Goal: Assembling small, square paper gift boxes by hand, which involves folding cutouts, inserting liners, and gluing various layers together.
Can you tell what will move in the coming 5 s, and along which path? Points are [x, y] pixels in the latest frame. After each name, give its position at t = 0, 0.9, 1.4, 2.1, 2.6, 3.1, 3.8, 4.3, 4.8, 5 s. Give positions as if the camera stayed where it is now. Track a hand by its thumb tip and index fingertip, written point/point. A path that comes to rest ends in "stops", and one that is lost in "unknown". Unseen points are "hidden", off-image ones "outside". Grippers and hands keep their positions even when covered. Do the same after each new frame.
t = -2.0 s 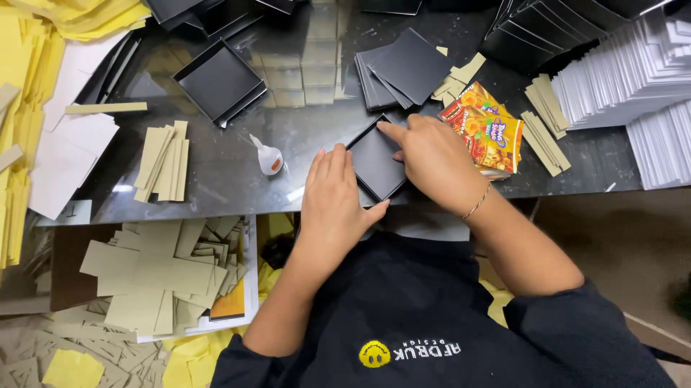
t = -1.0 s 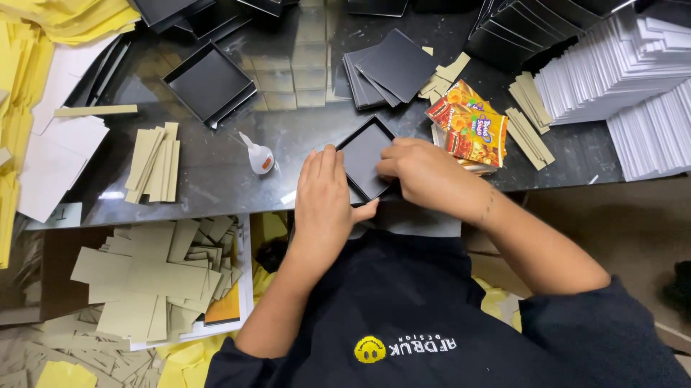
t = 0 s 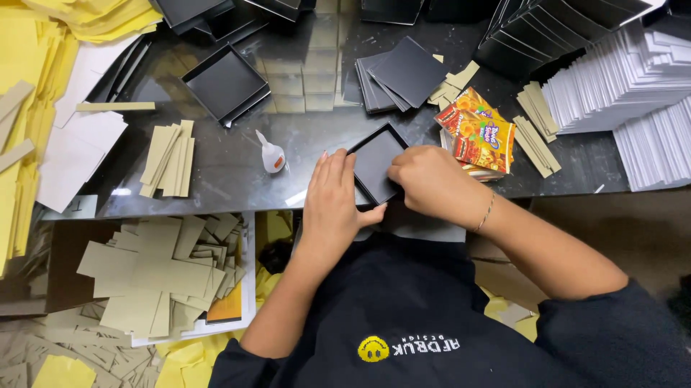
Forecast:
black square box tray: [379, 164] [376, 185] [381, 175] [380, 166] [382, 167] [382, 164] [391, 158] stops
small white glue bottle: [272, 156] [272, 156] [337, 115] [406, 167] [413, 164] [423, 165] [359, 184] [283, 165] [292, 162] [292, 165]
white square card with orange printed back: [483, 140] [483, 140] [483, 140] [483, 140] [483, 140] [483, 140] [483, 140] [481, 141] [465, 129] [421, 139]
left hand: [381, 208]/[352, 159] [383, 209]/[350, 163] [385, 209]/[353, 155] [382, 210]/[354, 164] [381, 211]/[353, 166] [385, 213]/[356, 154] [376, 182]/[383, 158] [297, 165]/[281, 155] [302, 169]/[288, 157] [301, 181]/[274, 153]
right hand: [409, 178]/[408, 185] [310, 148]/[298, 114] [326, 116]/[317, 108] [405, 143]/[415, 152] [415, 139]/[425, 153] [421, 146]/[428, 159] [390, 180]/[376, 174] [485, 170]/[491, 137] [496, 130]/[503, 122] [451, 139]/[455, 126]

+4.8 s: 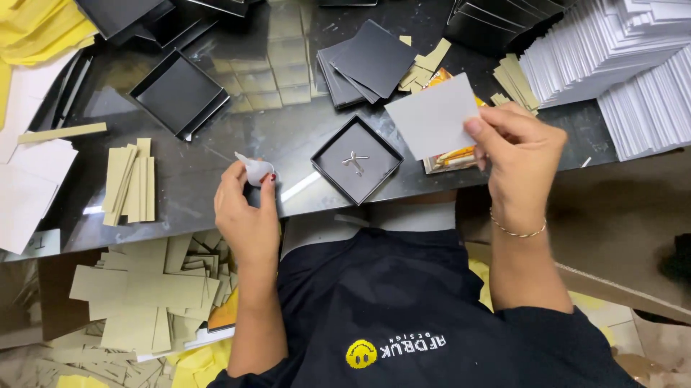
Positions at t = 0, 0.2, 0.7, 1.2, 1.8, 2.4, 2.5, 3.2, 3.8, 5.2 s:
black square box tray: [356, 161] [356, 161] [343, 181] [349, 170] [352, 161] [356, 163] [355, 164] [356, 163] [348, 175] [354, 166]
small white glue bottle: [257, 170] [257, 174] [257, 174] [257, 174] [257, 174] [257, 174] [257, 174] [257, 174] [257, 174] [383, 158]
white square card with orange printed back: [434, 117] [389, 133] [361, 147] [354, 157] [352, 161] [356, 163] [355, 165] [353, 156] [341, 182] [343, 176]
left hand: [268, 177]/[250, 166] [268, 191]/[233, 166] [366, 208]/[304, 154] [363, 204]/[314, 154] [361, 204]/[326, 161] [362, 204]/[325, 163] [362, 205]/[325, 163] [364, 205]/[323, 146] [364, 209]/[320, 149] [365, 207]/[319, 150]
right hand: [466, 116]/[473, 107] [420, 130]/[424, 115] [386, 139]/[384, 124] [379, 147]/[376, 134] [373, 154]/[373, 138] [387, 166]/[391, 165] [389, 168]/[395, 169] [347, 177]/[338, 183] [342, 146]/[324, 150] [365, 143]/[378, 153]

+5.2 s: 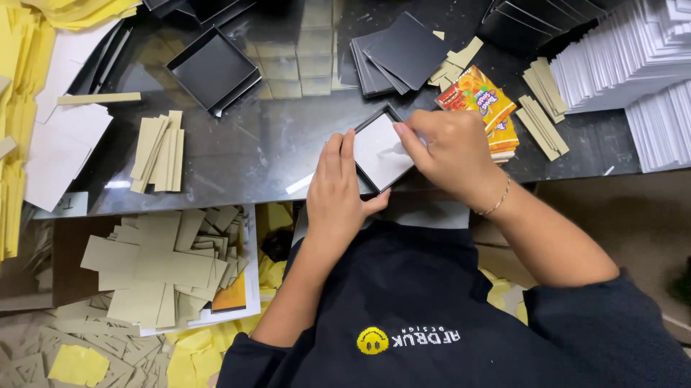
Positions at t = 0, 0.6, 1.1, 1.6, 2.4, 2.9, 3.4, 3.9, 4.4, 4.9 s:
small white glue bottle: [412, 144] [427, 130] [286, 141] [276, 148] stops
black square liner sheet: [407, 51] [407, 51] [407, 51] [403, 44] [403, 126] [383, 144] [384, 145] [382, 149] stops
left hand: [388, 194]/[349, 132] [388, 184]/[359, 141] [300, 139]/[299, 124] [288, 151]/[279, 135] [388, 191]/[337, 127] [387, 189]/[343, 129] [387, 189]/[352, 138] [390, 191]/[353, 135] [388, 189]/[358, 142] [385, 189]/[355, 146]
right hand: [398, 127]/[409, 138] [433, 100]/[419, 115] [381, 80]/[395, 56] [399, 86]/[431, 23] [429, 113]/[431, 107] [406, 132]/[407, 128] [404, 133]/[407, 130] [403, 136]/[407, 136] [397, 138]/[408, 142] [394, 141]/[388, 128]

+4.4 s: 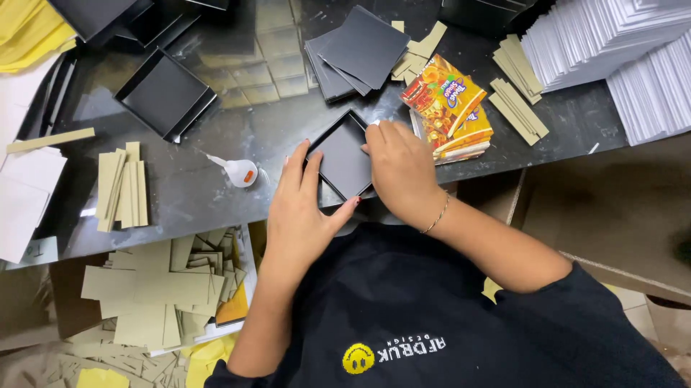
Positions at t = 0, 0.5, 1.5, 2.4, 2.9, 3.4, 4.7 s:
black square box tray: [345, 158] [345, 158] [347, 158] [344, 160] [351, 161] [348, 178] [109, 10]
black square liner sheet: [344, 161] [339, 165] [334, 157] [337, 167] [347, 168] [343, 186] [106, 12]
nested black box trays: [165, 94] [165, 94] [165, 94] [165, 94] [165, 94] [165, 94] [144, 39]
left hand: [358, 200]/[320, 155] [356, 199]/[318, 158] [359, 200]/[319, 159] [355, 195]/[319, 158] [362, 200]/[324, 162] [359, 222]/[315, 186] [129, 62]/[122, 53]
right hand: [362, 144]/[375, 147] [360, 147]/[353, 134] [353, 185]/[354, 202] [367, 144]/[352, 130] [379, 193]/[367, 188] [381, 209]/[391, 183] [365, 204]/[359, 196]

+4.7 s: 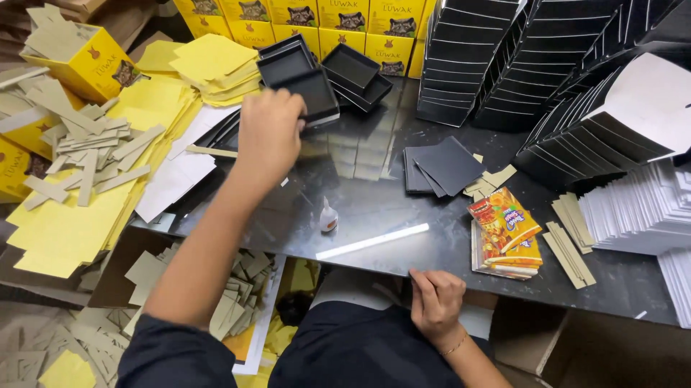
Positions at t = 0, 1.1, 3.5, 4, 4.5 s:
black square box tray: [306, 95] [301, 67] stops
black square liner sheet: [307, 96] [301, 67] stops
nested black box trays: [313, 114] [292, 81] stops
left hand: [298, 124]/[298, 118] [249, 223]/[251, 216] [381, 238]/[385, 232] [505, 40]/[447, 7] [488, 26]/[449, 0]
right hand: [415, 281]/[412, 271] [412, 279]/[412, 271] [591, 75]/[601, 85] unknown

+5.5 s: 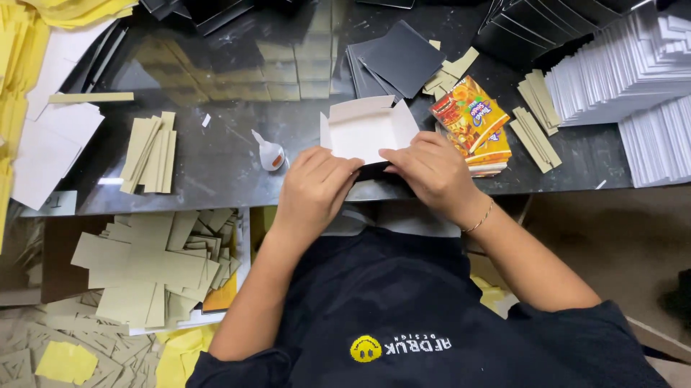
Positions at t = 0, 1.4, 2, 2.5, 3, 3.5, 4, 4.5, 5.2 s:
black and white folding box cutout: [369, 134] [382, 146] [374, 143] [377, 146] [382, 160] [379, 148] stops
left hand: [357, 168]/[360, 163] [367, 192]/[367, 181] [363, 179]/[370, 174] [371, 182]/[368, 176] [353, 181]/[359, 179] [370, 191]/[378, 179] [373, 192]/[379, 188] [369, 189]/[372, 188] [373, 189]/[376, 175]
right hand: [384, 164]/[382, 154] [399, 183]/[400, 179] [393, 175]/[385, 166] [385, 179]/[388, 175] [404, 204]/[403, 179] [394, 183]/[393, 175] [395, 191]/[388, 178] [387, 193]/[390, 187] [390, 187]/[393, 183]

